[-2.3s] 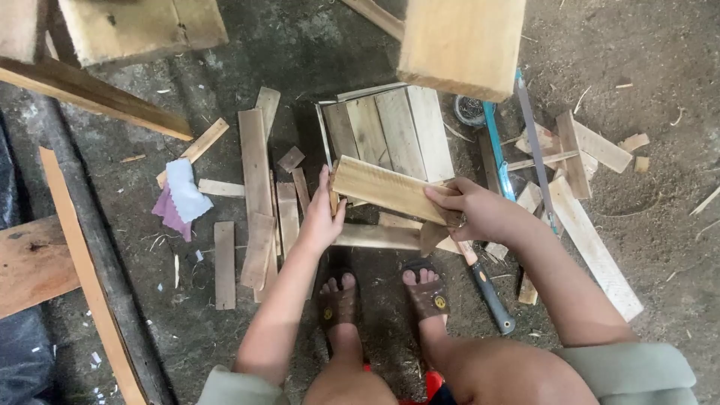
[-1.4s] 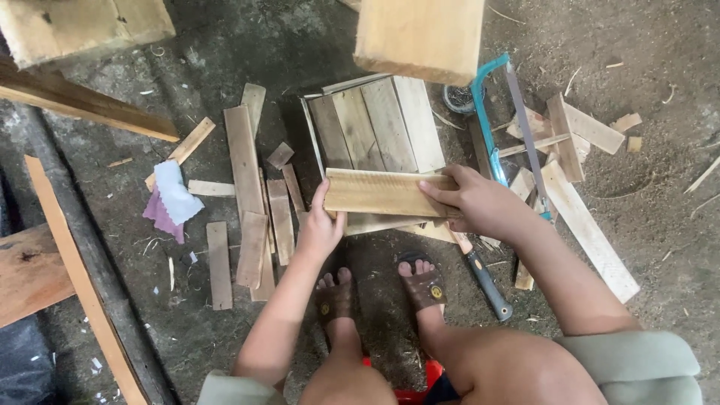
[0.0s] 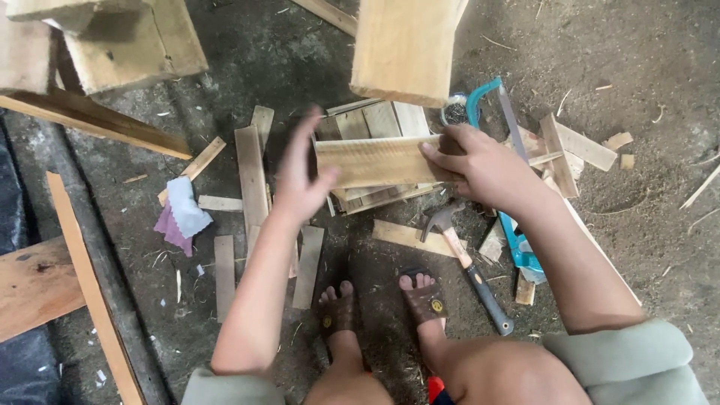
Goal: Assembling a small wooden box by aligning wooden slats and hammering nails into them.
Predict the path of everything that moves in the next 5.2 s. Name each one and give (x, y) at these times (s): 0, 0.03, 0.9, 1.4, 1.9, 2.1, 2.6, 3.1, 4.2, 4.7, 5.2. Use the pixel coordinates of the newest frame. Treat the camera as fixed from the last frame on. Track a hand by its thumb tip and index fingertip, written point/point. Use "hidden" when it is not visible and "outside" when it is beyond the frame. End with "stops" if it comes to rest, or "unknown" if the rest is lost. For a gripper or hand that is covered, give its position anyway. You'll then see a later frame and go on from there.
wooden slat frame: (380, 163) (382, 162) (393, 157) (392, 157) (391, 160) (391, 162) (392, 161) (402, 159) (398, 162) (399, 158) (404, 155)
left hand: (335, 162)/(322, 115) (343, 169)/(326, 119) (361, 181)/(337, 136) (362, 183)/(338, 134) (363, 195)/(337, 136) (363, 198)/(338, 135) (361, 195)/(341, 137) (364, 195)/(345, 141) (350, 190)/(326, 144) (348, 183)/(323, 143) (341, 182)/(322, 148)
right hand: (460, 177)/(428, 159) (460, 177)/(428, 159) (383, 195)/(392, 195) (373, 180)/(381, 183) (369, 190)/(376, 194) (369, 197)/(376, 202) (391, 250)/(372, 242) (344, 171)/(341, 162) (330, 158)/(333, 151) (329, 151)/(333, 142) (333, 148)/(338, 141)

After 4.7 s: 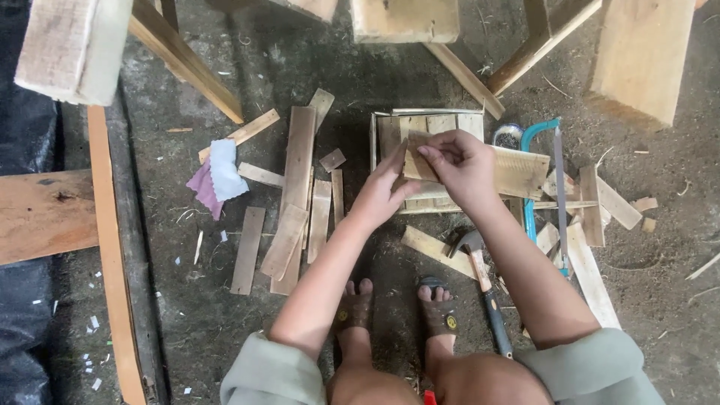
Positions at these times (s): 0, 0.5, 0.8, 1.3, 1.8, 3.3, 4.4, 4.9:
left hand: (428, 182)/(413, 138) (417, 180)/(408, 143) (417, 180)/(410, 145) (421, 182)/(414, 144) (421, 180)/(412, 142) (421, 177)/(413, 138) (403, 162)/(417, 148) (411, 168)/(408, 154)
right hand: (423, 147)/(429, 140) (426, 145)/(431, 140) (424, 146)/(429, 140) (415, 161)/(418, 155) (411, 166)/(410, 164) (409, 160)/(405, 156) (419, 163)/(430, 157) (412, 162)/(407, 155)

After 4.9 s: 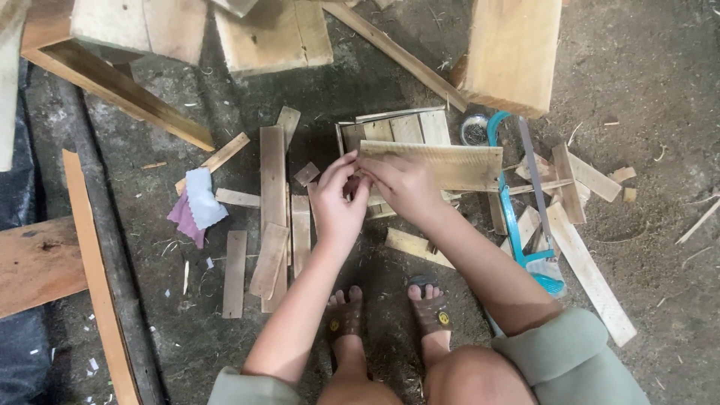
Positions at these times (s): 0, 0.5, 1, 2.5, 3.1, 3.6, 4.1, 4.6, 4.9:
wooden slat frame: (435, 166) (437, 165) (439, 164) (445, 168) (451, 163) (436, 165) (435, 165) (434, 165) (440, 163)
left hand: (365, 176)/(359, 164) (372, 183)/(359, 163) (366, 188)/(353, 160) (363, 143)/(361, 153) (361, 140)/(374, 147) (364, 137)/(372, 158) (365, 138)/(371, 153) (361, 136)/(367, 151) (346, 188)/(338, 153)
right hand: (363, 170)/(357, 165) (371, 165)/(365, 159) (372, 163)/(367, 156) (375, 147)/(374, 141) (377, 143)/(375, 137) (361, 167)/(352, 167) (366, 167)/(357, 166) (362, 165)/(358, 162) (364, 159)/(360, 159)

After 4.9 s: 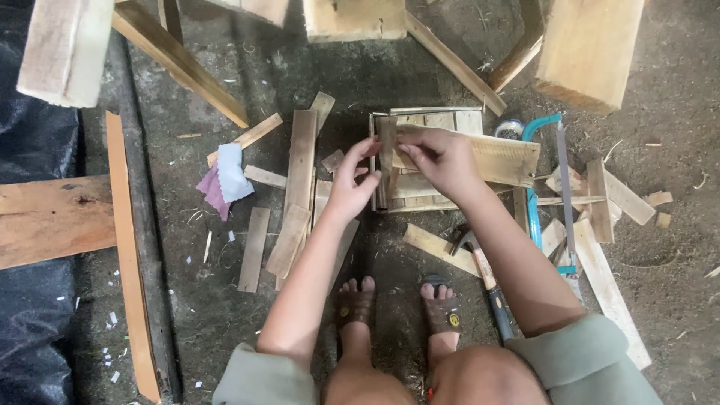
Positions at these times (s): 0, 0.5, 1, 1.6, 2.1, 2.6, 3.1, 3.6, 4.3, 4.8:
left hand: (377, 174)/(374, 138) (410, 175)/(397, 139) (411, 171)/(401, 159) (407, 171)/(390, 143) (405, 172)/(400, 159) (400, 172)/(402, 159) (398, 174)/(399, 164) (399, 176)/(393, 157) (399, 169)/(395, 158) (399, 169)/(395, 156)
right hand: (401, 145)/(398, 145) (411, 136)/(410, 127) (410, 143)/(406, 134) (409, 141)/(407, 135) (406, 145)/(402, 139) (405, 151)/(396, 147) (406, 153)/(396, 152) (405, 150)/(397, 150) (400, 143)/(401, 141) (406, 141)/(402, 142)

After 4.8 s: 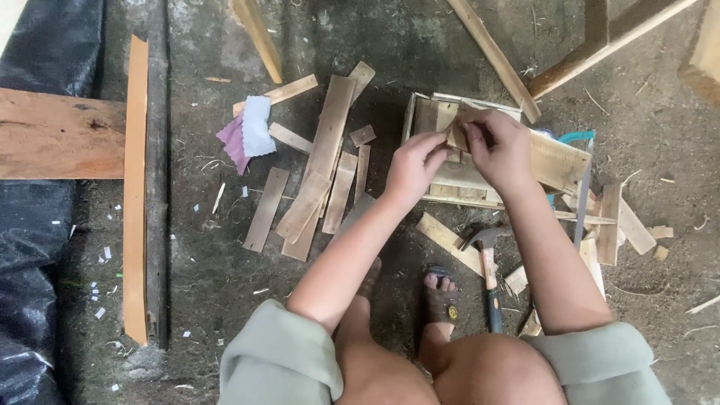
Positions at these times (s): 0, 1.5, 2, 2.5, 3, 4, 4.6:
wooden slat frame: (534, 158) (535, 153) (541, 164) (553, 169) (550, 166) (524, 160) (528, 159)
claw hammer: (491, 281) (491, 281) (491, 281) (491, 281) (491, 281) (496, 266) (522, 265)
left hand: (449, 151)/(448, 137) (459, 138)/(457, 136) (460, 139)/(461, 141) (467, 143)/(463, 147) stops
right hand: (467, 123)/(464, 123) (469, 132)/(461, 128) (465, 136)/(463, 132) (474, 170)/(479, 149) (472, 166)/(476, 150) (488, 265)/(501, 265) (517, 273)/(522, 271)

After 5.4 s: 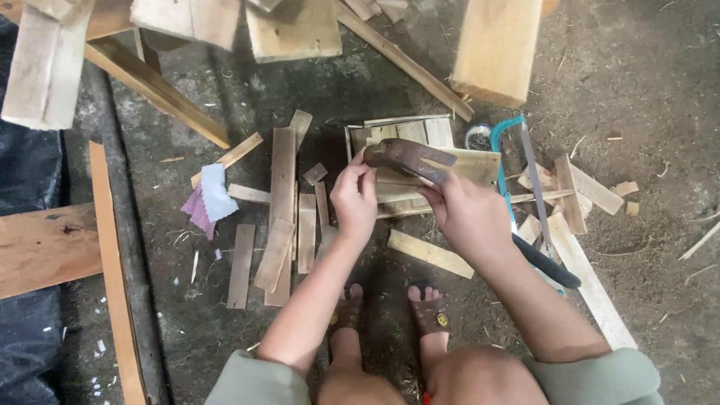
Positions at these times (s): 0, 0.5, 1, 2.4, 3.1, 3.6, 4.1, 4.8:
wooden slat frame: (456, 166) (455, 166) (448, 161) (437, 156) (425, 148) (422, 170) (430, 155) (428, 155)
claw hammer: (461, 202) (455, 201) (451, 194) (440, 185) (455, 183) (456, 185) (450, 190) (451, 200)
left hand: (371, 168)/(370, 171) (371, 167)/(371, 171) (372, 164)/(371, 168) (372, 164)/(368, 166) (378, 162)/(365, 154) (390, 185)/(379, 146) stops
right hand: (424, 189)/(447, 195) (427, 189)/(445, 194) (427, 187)/(444, 185) (414, 186)/(437, 186) (443, 189)/(461, 181) (442, 192)/(461, 183) (437, 202)/(452, 191) (442, 210)/(455, 214)

